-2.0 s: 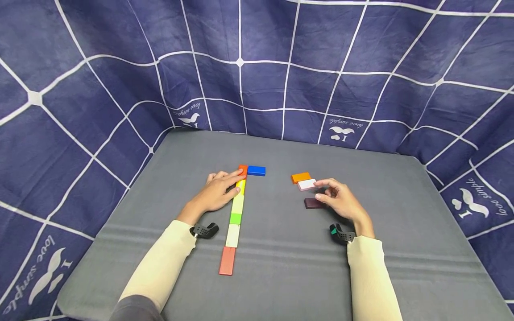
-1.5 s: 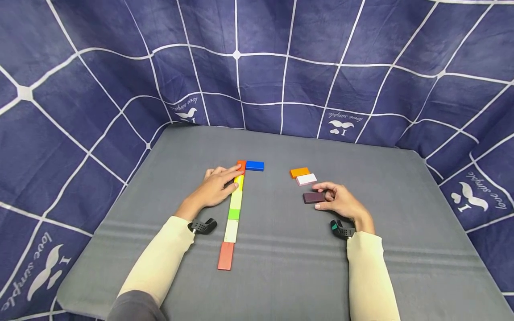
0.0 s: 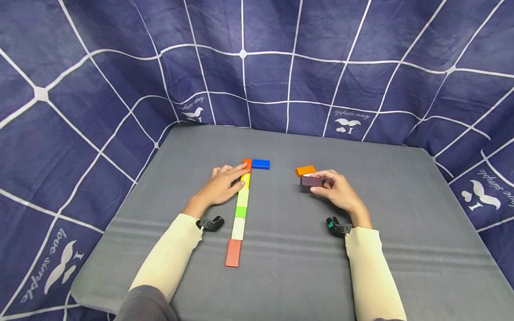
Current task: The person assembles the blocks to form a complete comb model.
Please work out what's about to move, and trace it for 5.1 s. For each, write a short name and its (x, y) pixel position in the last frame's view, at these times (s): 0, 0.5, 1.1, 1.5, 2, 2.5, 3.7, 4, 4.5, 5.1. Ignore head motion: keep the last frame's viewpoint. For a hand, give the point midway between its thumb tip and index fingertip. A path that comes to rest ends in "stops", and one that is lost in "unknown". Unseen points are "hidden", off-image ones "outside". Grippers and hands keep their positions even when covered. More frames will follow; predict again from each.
dark purple block: (312, 181) (294, 173) (277, 170) (267, 172) (262, 176) stops
right hand: (310, 184) (292, 176) (273, 172) (264, 175) (258, 179) (255, 180) (258, 178) (259, 173) (285, 163) (309, 174)

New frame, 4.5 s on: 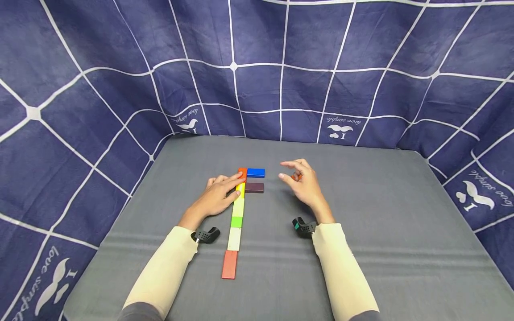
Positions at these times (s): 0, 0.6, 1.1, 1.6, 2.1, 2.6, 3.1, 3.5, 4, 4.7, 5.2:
pale pink block: (308, 184) (308, 184) (307, 184) (308, 185) (308, 185) (307, 185) (307, 186) (308, 181) (302, 173) (284, 169) (269, 178)
right hand: (277, 170) (303, 181) (307, 186) (309, 189) (309, 188) (310, 188) (312, 190) (313, 184) (307, 178) (290, 175) (272, 183)

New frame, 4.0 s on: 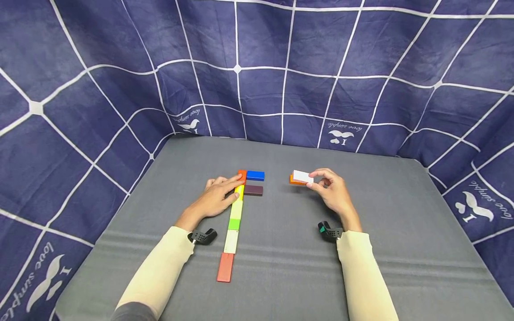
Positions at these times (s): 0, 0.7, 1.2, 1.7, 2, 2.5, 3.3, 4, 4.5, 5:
pale pink block: (303, 177) (285, 173) (269, 181) (256, 198) (254, 204) stops
right hand: (307, 182) (290, 178) (272, 186) (258, 203) (256, 209) (254, 212) (254, 209) (259, 192) (272, 179) (292, 170)

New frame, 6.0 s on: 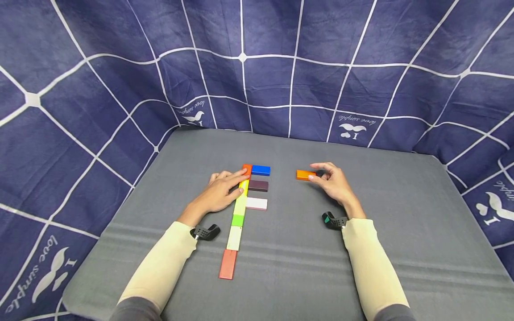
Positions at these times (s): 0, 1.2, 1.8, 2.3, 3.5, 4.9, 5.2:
orange block: (306, 176) (307, 175) (306, 175) (305, 175) (287, 181) (255, 222) (254, 223)
right hand: (308, 173) (310, 176) (310, 177) (308, 178) (291, 186) (257, 227) (255, 229)

